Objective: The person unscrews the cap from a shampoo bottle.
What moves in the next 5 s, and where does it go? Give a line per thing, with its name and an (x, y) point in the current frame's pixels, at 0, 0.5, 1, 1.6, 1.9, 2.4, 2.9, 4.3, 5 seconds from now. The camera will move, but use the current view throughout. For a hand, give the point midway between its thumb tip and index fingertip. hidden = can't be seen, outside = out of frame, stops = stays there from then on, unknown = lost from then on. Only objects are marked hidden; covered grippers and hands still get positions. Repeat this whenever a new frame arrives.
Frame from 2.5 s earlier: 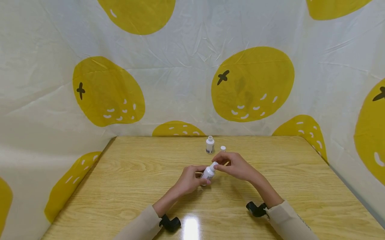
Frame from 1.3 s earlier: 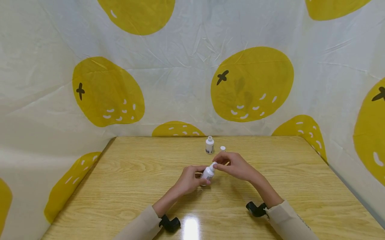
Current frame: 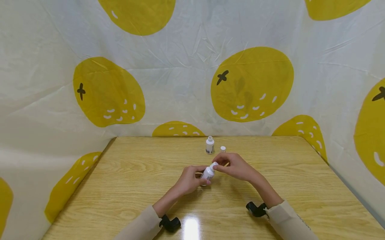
small white shampoo bottle: (207, 176) (207, 176) (207, 176) (207, 176) (208, 176) (208, 176) (207, 176) (206, 174) (194, 160)
white bottle cap: (214, 165) (214, 165) (214, 164) (214, 164) (215, 165) (215, 165) (215, 165) (227, 158) (228, 159)
left hand: (216, 176) (216, 176) (216, 176) (216, 176) (216, 176) (216, 176) (216, 176) (213, 175) (200, 160)
right hand: (217, 167) (217, 166) (217, 166) (217, 166) (217, 167) (217, 167) (218, 167) (231, 158) (232, 159)

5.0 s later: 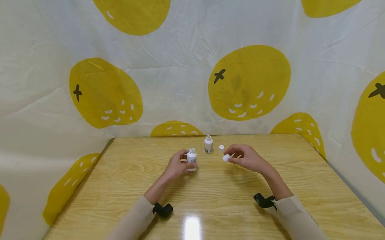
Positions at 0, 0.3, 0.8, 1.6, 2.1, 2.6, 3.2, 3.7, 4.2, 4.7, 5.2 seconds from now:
small white shampoo bottle: (192, 160) (187, 153) (180, 146) (177, 148) stops
white bottle cap: (226, 158) (226, 158) (226, 159) (225, 160) (223, 160) (208, 152) (191, 151) stops
left hand: (198, 160) (193, 153) (185, 146) (182, 148) (182, 147) (182, 147) (182, 148) (181, 148) (181, 149) (181, 149) (178, 153)
right hand: (230, 158) (230, 159) (229, 160) (229, 160) (226, 160) (211, 152) (194, 151) (193, 151) (195, 150) (196, 149) (195, 157)

